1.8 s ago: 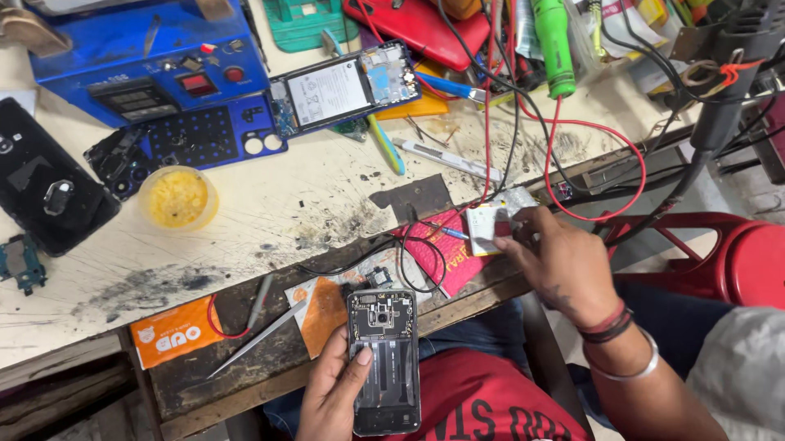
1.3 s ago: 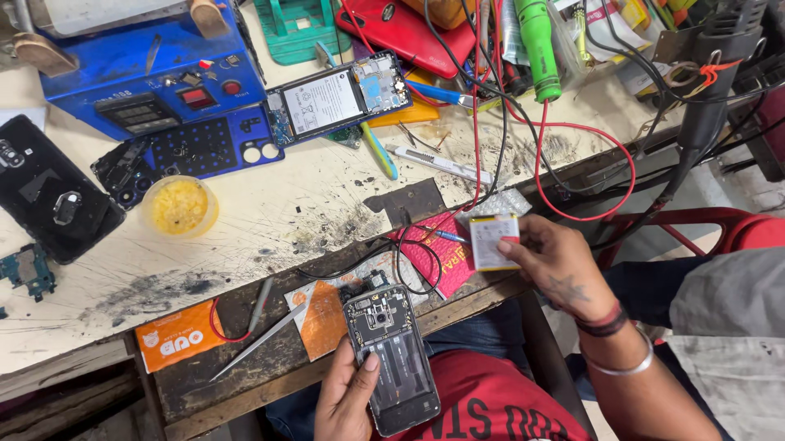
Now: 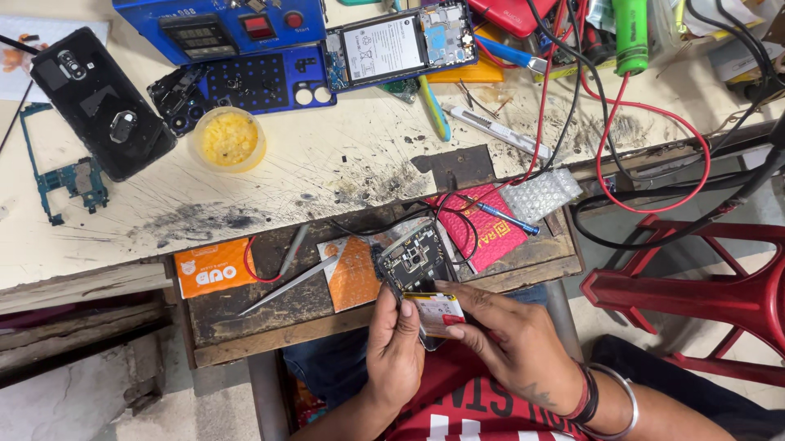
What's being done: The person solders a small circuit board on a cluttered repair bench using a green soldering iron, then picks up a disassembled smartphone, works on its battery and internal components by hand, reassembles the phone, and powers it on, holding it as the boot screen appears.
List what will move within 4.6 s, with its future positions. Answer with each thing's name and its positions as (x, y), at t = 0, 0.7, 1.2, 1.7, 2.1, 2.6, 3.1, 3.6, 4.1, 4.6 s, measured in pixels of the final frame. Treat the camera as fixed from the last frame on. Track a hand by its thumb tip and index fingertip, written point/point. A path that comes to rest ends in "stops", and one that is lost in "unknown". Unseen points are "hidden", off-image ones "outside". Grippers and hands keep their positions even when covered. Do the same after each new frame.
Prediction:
opened smartphone with exposed circuit board: (424, 285) (424, 285) (419, 285) (421, 286) (420, 288) (425, 284) (434, 281) (436, 290) (444, 293) (444, 294)
white phone battery with yellow edges: (437, 315) (437, 303) (430, 300) (431, 301) (430, 301) (432, 300) (440, 295) (443, 302) (449, 307) (448, 309)
left hand: (407, 301)/(415, 265) (408, 301)/(414, 264) (403, 300)/(408, 261) (421, 299)/(418, 270) (421, 299)/(411, 273) (422, 294)/(417, 268) (428, 295)/(422, 254) (433, 301)/(429, 269) stops
right hand: (451, 333)/(443, 289) (452, 304)/(453, 265) (442, 301)/(443, 264) (444, 301)/(456, 261) (442, 318)/(455, 257) (469, 328)/(446, 275) (485, 332)/(450, 293) (466, 296)/(454, 270) (463, 284)/(461, 271) (465, 287)/(467, 272)

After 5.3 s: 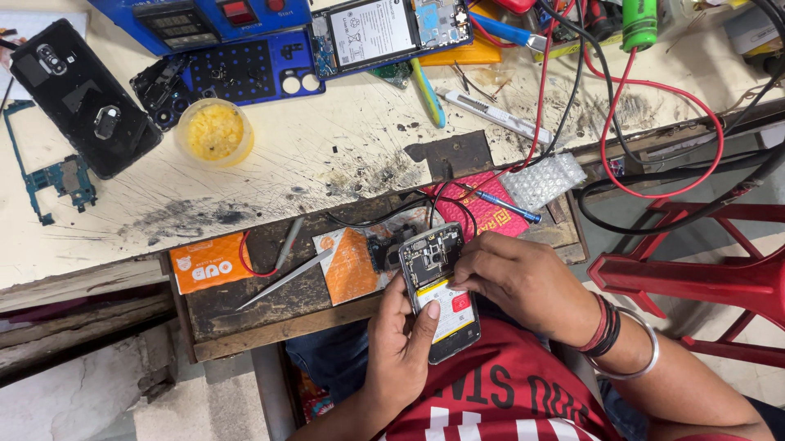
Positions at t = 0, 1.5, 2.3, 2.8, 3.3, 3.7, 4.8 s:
opened smartphone with exposed circuit board: (440, 293) (433, 283) stops
white phone battery with yellow edges: (446, 309) (449, 296) (441, 292) stops
right hand: (462, 290)/(464, 277) (456, 262)/(458, 246) (447, 273)/(440, 249) (443, 272)/(435, 252) (447, 274)/(439, 257) (448, 275)/(443, 259) (445, 289)/(436, 254)

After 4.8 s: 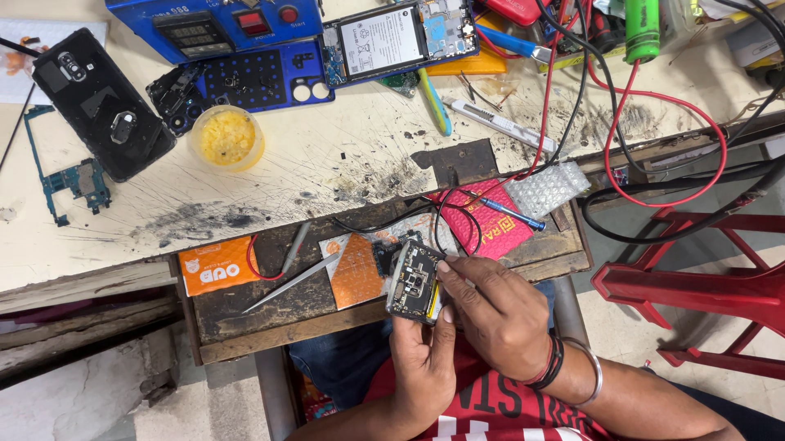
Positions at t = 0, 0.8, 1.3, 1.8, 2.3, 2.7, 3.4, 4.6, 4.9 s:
opened smartphone with exposed circuit board: (434, 293) (437, 307) (444, 310) (448, 314) (456, 312) (453, 314) (440, 315) (449, 312) (449, 311)
white phone battery with yellow edges: (443, 303) (451, 320) (459, 322) (463, 326) (470, 327) (466, 329) (452, 330) (460, 327) (461, 328)
left hand: (448, 317)/(433, 284) (440, 330)/(429, 297) (449, 332)/(440, 297) (453, 336)/(444, 300) (460, 335)/(452, 302) (457, 337)/(450, 303) (445, 337)/(439, 306) (454, 335)/(450, 303) (456, 332)/(450, 301)
right hand: (452, 298)/(443, 263) (466, 309)/(453, 279) (477, 314)/(464, 282) (492, 327)/(470, 285) (491, 322)/(467, 290) (473, 328)/(464, 288) (463, 325)/(450, 289) (471, 326)/(461, 283) (469, 325)/(458, 282)

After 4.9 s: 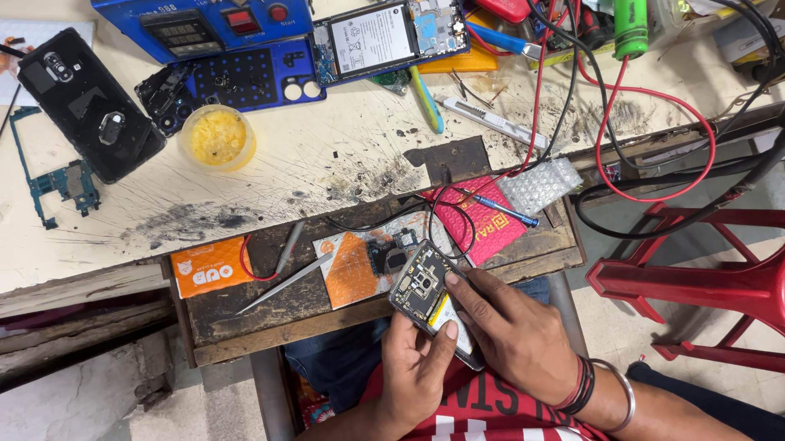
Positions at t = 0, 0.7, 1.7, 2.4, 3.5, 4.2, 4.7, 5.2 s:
opened smartphone with exposed circuit board: (444, 306) (444, 311) (451, 314) (452, 313) (449, 311) (459, 297) (412, 229) (385, 183)
white phone battery with yellow edges: (456, 322) (461, 324) (467, 325) (469, 323) (466, 319) (476, 304) (425, 232) (396, 184)
left hand: (451, 327)/(444, 296) (433, 310)/(431, 280) (444, 313)/(428, 276) (445, 312)/(428, 273) (440, 314)/(423, 276) (428, 298)/(429, 262) (393, 235)/(395, 209) (369, 190)/(373, 167)
right hand: (464, 319)/(452, 277) (480, 309)/(463, 285) (490, 317)/(471, 289) (485, 327)/(462, 293) (476, 327)/(456, 294) (480, 284)/(467, 258) (419, 233)/(412, 203) (402, 179)/(387, 160)

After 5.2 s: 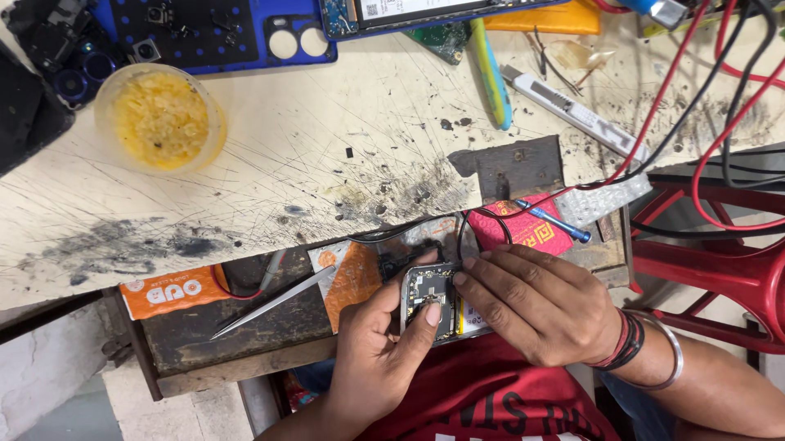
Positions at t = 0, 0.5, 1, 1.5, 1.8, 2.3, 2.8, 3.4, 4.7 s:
opened smartphone with exposed circuit board: (459, 300) (462, 295) (467, 306) (449, 319) (448, 316) (451, 311) (448, 307) (449, 312) (444, 315)
white phone battery with yellow edges: (477, 306) (482, 300) (487, 312) (469, 324) (467, 319) (468, 313) (467, 310) (467, 317) (459, 319)
left hand: (434, 308)/(434, 259) (438, 300)/(437, 255) (438, 310)/(438, 263) (422, 320)/(429, 277) (422, 318)/(427, 275) (424, 312)/(426, 271) (421, 310)/(423, 266) (420, 314)/(423, 269) (416, 316)/(415, 270)
right hand: (486, 297)/(467, 270) (480, 287)/(483, 259) (476, 293)/(474, 270) (478, 324)/(456, 308) (487, 335)/(451, 319) (483, 328)/(455, 322) (480, 317)/(461, 308) (463, 295)/(459, 281) (464, 307)/(445, 286)

